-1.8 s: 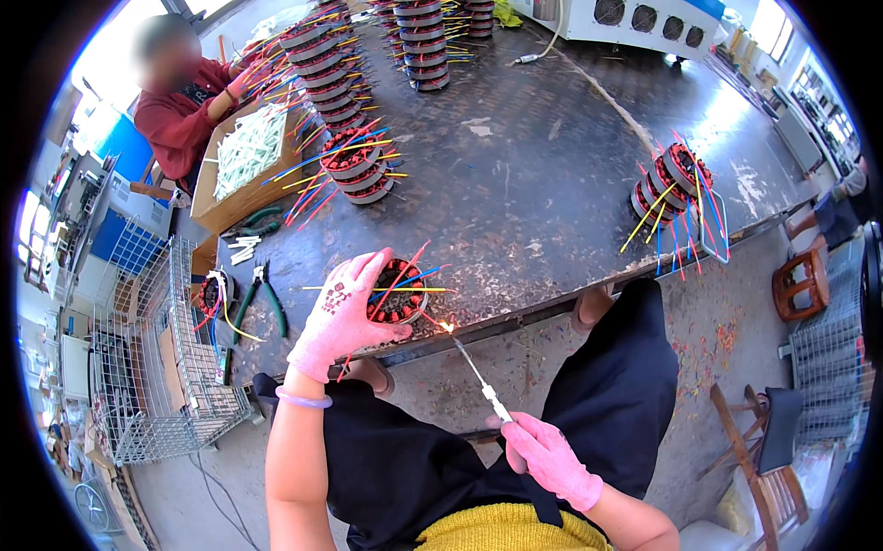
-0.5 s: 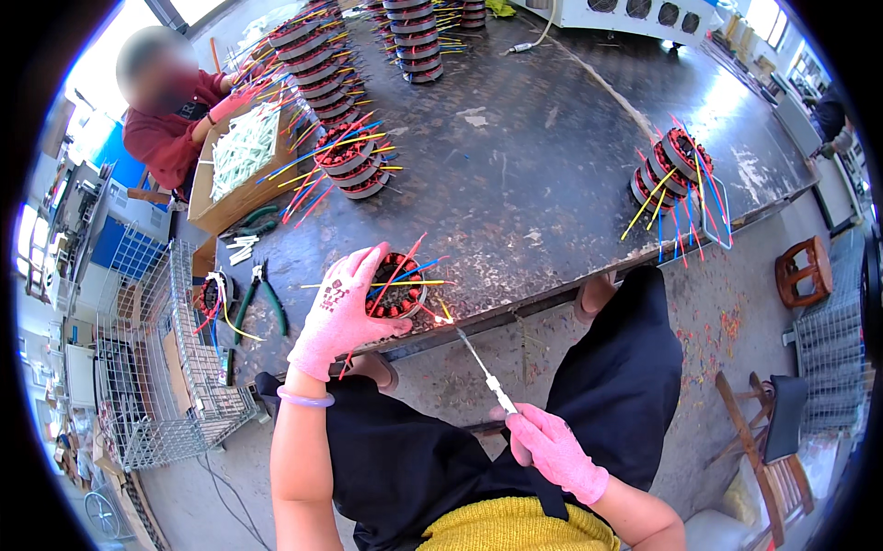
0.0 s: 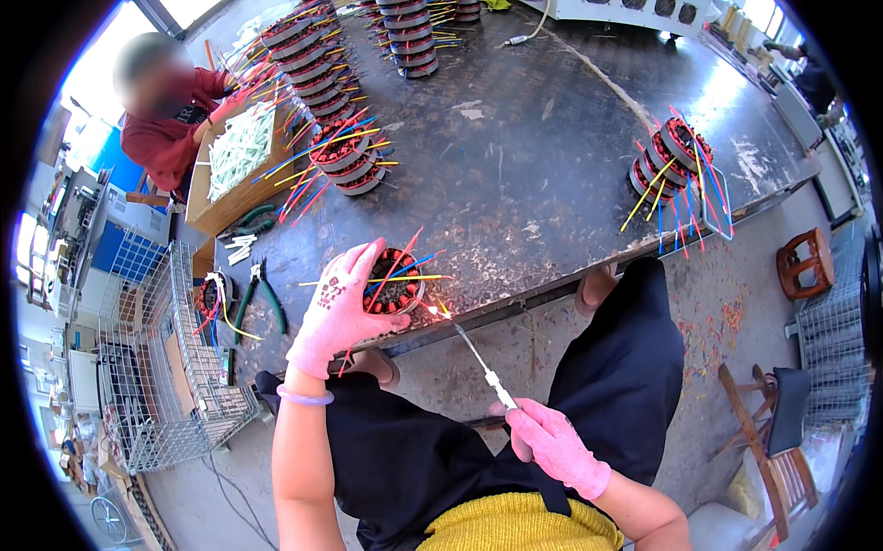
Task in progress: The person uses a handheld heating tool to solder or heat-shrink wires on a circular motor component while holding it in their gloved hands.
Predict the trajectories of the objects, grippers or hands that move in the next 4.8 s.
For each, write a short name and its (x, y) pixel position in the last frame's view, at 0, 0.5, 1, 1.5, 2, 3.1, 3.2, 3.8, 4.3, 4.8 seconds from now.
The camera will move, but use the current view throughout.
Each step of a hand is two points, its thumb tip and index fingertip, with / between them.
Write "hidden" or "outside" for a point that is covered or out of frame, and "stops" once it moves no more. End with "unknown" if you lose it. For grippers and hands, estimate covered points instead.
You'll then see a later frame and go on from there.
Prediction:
round motor stator with colored wires: (390, 282) (389, 282) (391, 283) (390, 283) (389, 282) (361, 306) (365, 320) (380, 285) (393, 293) (386, 286)
white handheld gas torch: (497, 384) (495, 385) (496, 386) (495, 384) (494, 384) (565, 345) (566, 346) (548, 353) (530, 377) (511, 393)
right hand: (512, 414)/(491, 413) (511, 415)/(491, 413) (512, 416)/(493, 415) (511, 415)/(492, 414) (511, 414)/(492, 416) (577, 378)/(566, 400) (579, 379)/(558, 389) (560, 389)/(540, 380) (543, 405)/(531, 409) (529, 429)/(507, 423)

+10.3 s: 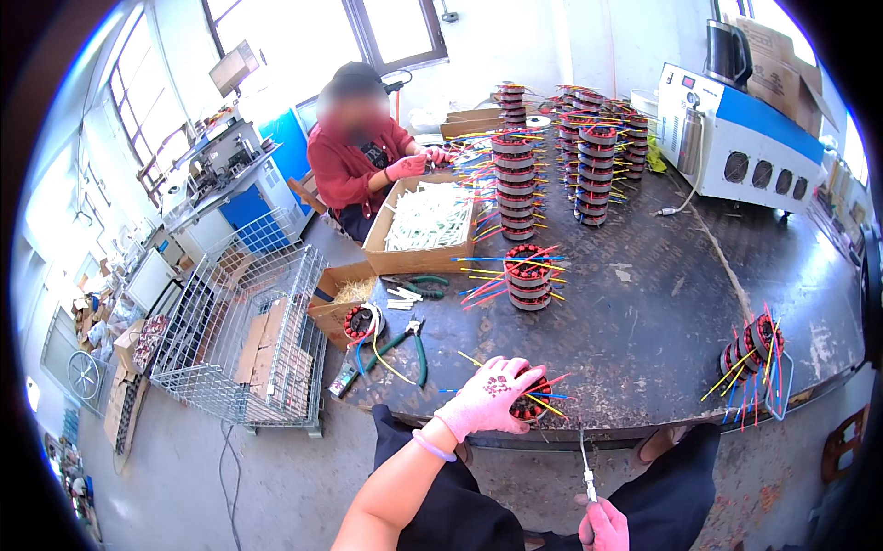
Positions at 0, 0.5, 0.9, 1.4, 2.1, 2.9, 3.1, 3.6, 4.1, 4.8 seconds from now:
white handheld gas torch: (589, 481) (592, 482) (591, 483) (594, 482) (590, 484) (585, 484) (585, 483) (576, 489) stops
right hand: (595, 504)/(576, 510) (596, 505)/(580, 515) (596, 505)/(577, 501) (599, 503)/(586, 522) (595, 506)/(576, 508) (590, 508)/(571, 507) (592, 506)/(573, 509) (578, 516)/(562, 511) stops

